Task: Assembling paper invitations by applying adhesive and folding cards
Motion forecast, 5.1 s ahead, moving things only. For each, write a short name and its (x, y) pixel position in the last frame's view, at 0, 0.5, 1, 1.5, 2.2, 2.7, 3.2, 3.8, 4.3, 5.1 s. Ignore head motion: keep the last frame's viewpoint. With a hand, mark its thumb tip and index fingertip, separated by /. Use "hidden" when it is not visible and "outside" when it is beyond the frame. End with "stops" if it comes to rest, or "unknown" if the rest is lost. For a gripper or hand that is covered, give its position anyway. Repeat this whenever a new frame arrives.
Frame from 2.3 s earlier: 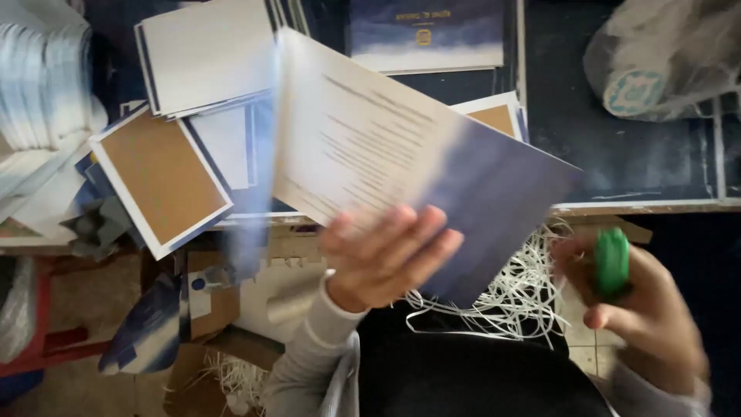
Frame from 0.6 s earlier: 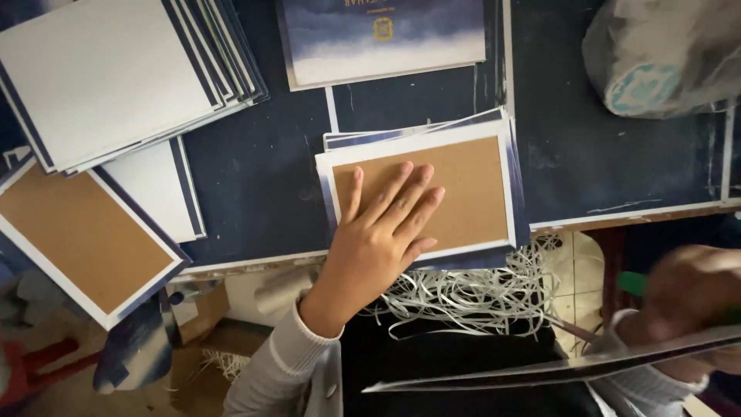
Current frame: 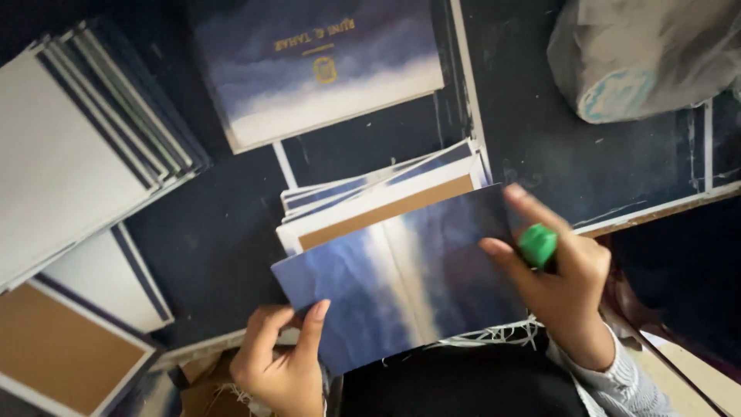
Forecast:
green plastic cutter: (537, 246) (502, 226) (500, 222) (513, 216) (506, 213) (493, 208) (559, 213) (529, 224) (486, 189) (281, 272)
blue and white gatefold card: (403, 280) (395, 257) (395, 254) (403, 256) (401, 252) (397, 250) (394, 241) (393, 243) (401, 249) (406, 252)
left hand: (321, 300)/(305, 317) (313, 279)/(304, 294) (313, 274)/(303, 290) (308, 265)/(305, 280) (314, 261)/(305, 277) (316, 260)/(306, 280) (342, 280)/(296, 275) (345, 278)/(298, 271) (361, 280)/(296, 300) (358, 351)/(285, 332)
right hand: (485, 242)/(519, 193) (469, 214)/(482, 179) (468, 212)/(481, 177) (477, 202)/(492, 177) (474, 200)/(487, 174) (472, 201)/(478, 169) (502, 233)/(499, 199) (493, 255)/(514, 254) (500, 186)/(472, 174) (328, 254)/(270, 263)

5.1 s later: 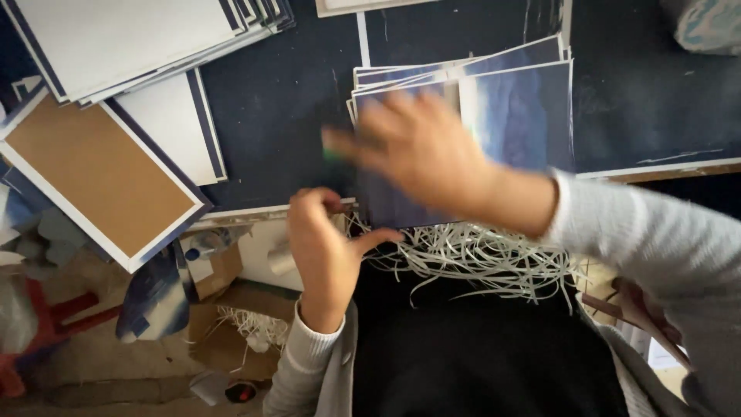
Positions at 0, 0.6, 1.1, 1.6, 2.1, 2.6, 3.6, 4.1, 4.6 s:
green plastic cutter: (339, 147) (532, 224) (520, 177) (467, 53) (618, 92) outside (451, 129) outside (555, 156)
blue and white gatefold card: (465, 148) (475, 140) (490, 126) (478, 129) (482, 129) (484, 134) (469, 140) hidden hidden
blue and white gatefold card: (130, 35) (130, 35) (130, 35) (130, 35) (130, 35) (130, 35) (130, 35) (130, 35) outside
blue invitation cover with brown inside: (370, 5) (370, 5) (370, 5) (370, 5) (370, 5) (370, 5) (456, 71) (526, 124) (490, 141)
left hand: (399, 237)/(333, 205) (458, 220)/(484, 161) (492, 225)/(514, 172) (407, 225)/(372, 215) (412, 207)/(367, 165) (468, 236)/(420, 139) unknown
right hand: (386, 141)/(331, 134) (559, 191)/(568, 151) (554, 197)/(562, 161) (474, 94)/(485, 70) (475, 176)/(475, 164) outside (433, 160)/(458, 112) outside/(735, 113) (530, 161)/(554, 147)

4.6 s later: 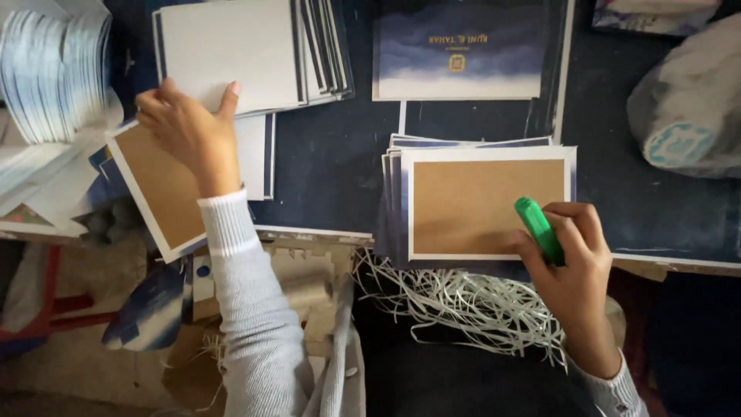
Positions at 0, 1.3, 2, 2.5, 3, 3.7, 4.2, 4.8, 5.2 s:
green plastic cutter: (540, 231) (445, 289) (655, 301) (549, 320) (624, 331) (586, 181) outside (701, 323) (581, 237)
blue and white gatefold card: (229, 56) (519, 153) (448, 253) (191, 161) (371, 189) (438, 287) (569, 285) (519, 262) (482, 214)
blue invitation cover with brown inside: (486, 206) (492, 168) stops
white tape backing strip: hidden hidden (544, 231) (451, 267) hidden hidden hidden hidden hidden
left hand: (236, 86)/(168, 87) (456, 244)/(446, 233) (388, 231)/(389, 227) (130, 202)/(106, 195) (452, 305)/(458, 294) (364, 283)/(347, 281) (470, 219)/(489, 182) (394, 248)/(414, 240) (408, 223)/(393, 239)
right hand: (519, 231)/(539, 223) (471, 257)/(470, 257) (562, 316)/(579, 308) (526, 337)/(532, 332) (573, 364)/(570, 316) (601, 216)/(585, 213) (689, 312)/(728, 282) (615, 291)/(679, 260) (553, 222)/(576, 189)

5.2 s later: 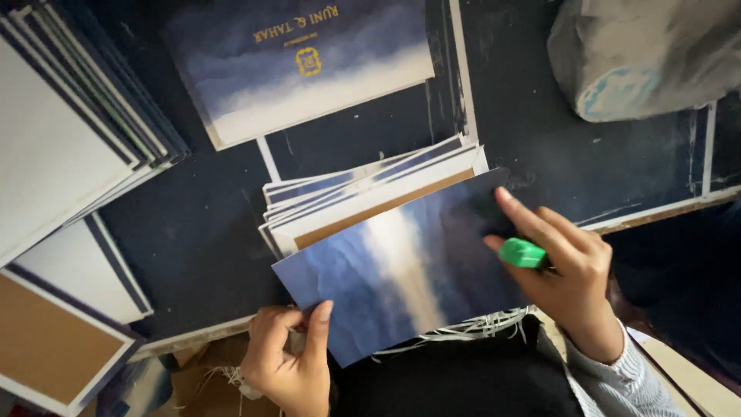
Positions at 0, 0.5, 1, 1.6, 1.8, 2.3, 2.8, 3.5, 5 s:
green plastic cutter: (523, 254) (506, 230) (505, 225) (520, 214) (518, 212) (505, 216) (498, 209) (550, 224) (431, 226)
blue and white gatefold card: (403, 272) (395, 257) (397, 256) (400, 251) (400, 249) (397, 249) (399, 249) (392, 243) (392, 256)
left hand: (323, 302)/(312, 322) (308, 284)/(305, 308) (310, 279)/(307, 303) (315, 273)/(307, 304) (317, 271)/(306, 302) (322, 268)/(308, 302) (325, 268)/(308, 301) (317, 265)/(302, 308) (313, 269)/(292, 301)
right hand: (489, 235)/(506, 195) (474, 222)/(483, 180) (473, 219)/(483, 178) (478, 209)/(494, 171) (477, 210)/(494, 170) (477, 211)/(484, 172) (480, 211)/(487, 167) (499, 253)/(513, 260) (420, 229)/(399, 210)

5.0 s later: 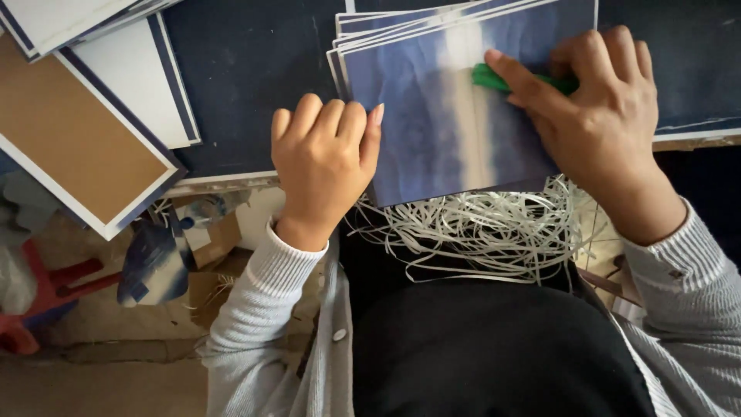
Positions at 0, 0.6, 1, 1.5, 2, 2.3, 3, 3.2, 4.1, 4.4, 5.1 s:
green plastic cutter: (521, 81) (342, 70) (468, 203) (499, 118) (426, 116) (386, 115) (576, 140) outside (427, 128) (498, 96) (675, 87)
blue invitation cover with brown inside: outside outside outside outside outside outside outside outside hidden hidden (496, 114)
left hand: (381, 107)/(350, 143) (399, 202)/(345, 200) (433, 197)/(392, 118) (393, 176)/(363, 166) (375, 177)/(357, 174) (375, 173)/(327, 149) (391, 196)/(364, 129) (434, 220)/(377, 111) unknown
right hand: (505, 87)/(489, 56) (368, 72)/(313, 58) (480, 224)/(490, 188) (465, 163)/(538, 84) unknown

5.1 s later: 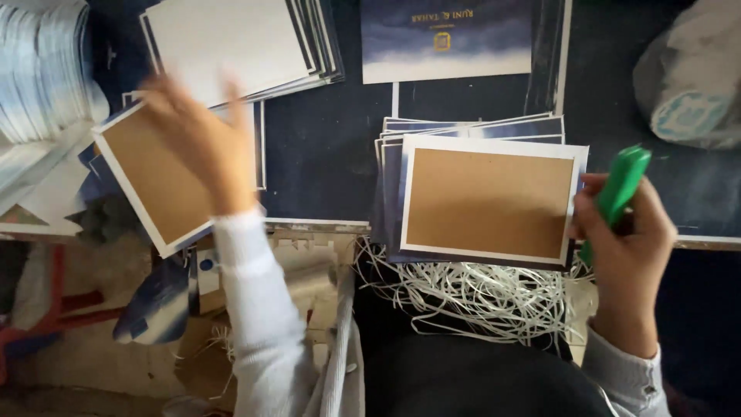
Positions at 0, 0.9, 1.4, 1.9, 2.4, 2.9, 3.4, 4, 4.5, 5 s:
green plastic cutter: (616, 197) (675, 175) (653, 171) (582, 195) (473, 264) (500, 290) (532, 251) outside (554, 308) (634, 302)
blue and white gatefold card: (226, 49) (177, 42) (70, 32) (238, 41) (572, 99) (616, 153) (643, 152) (381, 199) (80, 164) (356, 255)
blue and white gatefold card: hidden (253, 72) (229, 44) stops
white tape backing strip: hidden hidden hidden hidden hidden hidden hidden (619, 207) (428, 331) hidden
left hand: (245, 82)/(183, 76) (122, 96)/(132, 115) (17, 81)/(3, 59) (190, 128)/(211, 126) (458, 184)/(455, 177) (478, 234)/(519, 190) (498, 254)/(521, 201) (305, 165)/(293, 175) outside (223, 227)/(198, 189)
right hand: (580, 196)/(588, 184) (622, 163)/(634, 161) (589, 157)/(602, 145) (516, 192)/(555, 199) (482, 215)/(495, 201) (485, 244)/(508, 243) (511, 223)/(526, 213) (675, 254)/(690, 247) (548, 331)/(546, 318) (595, 329)/(584, 294)

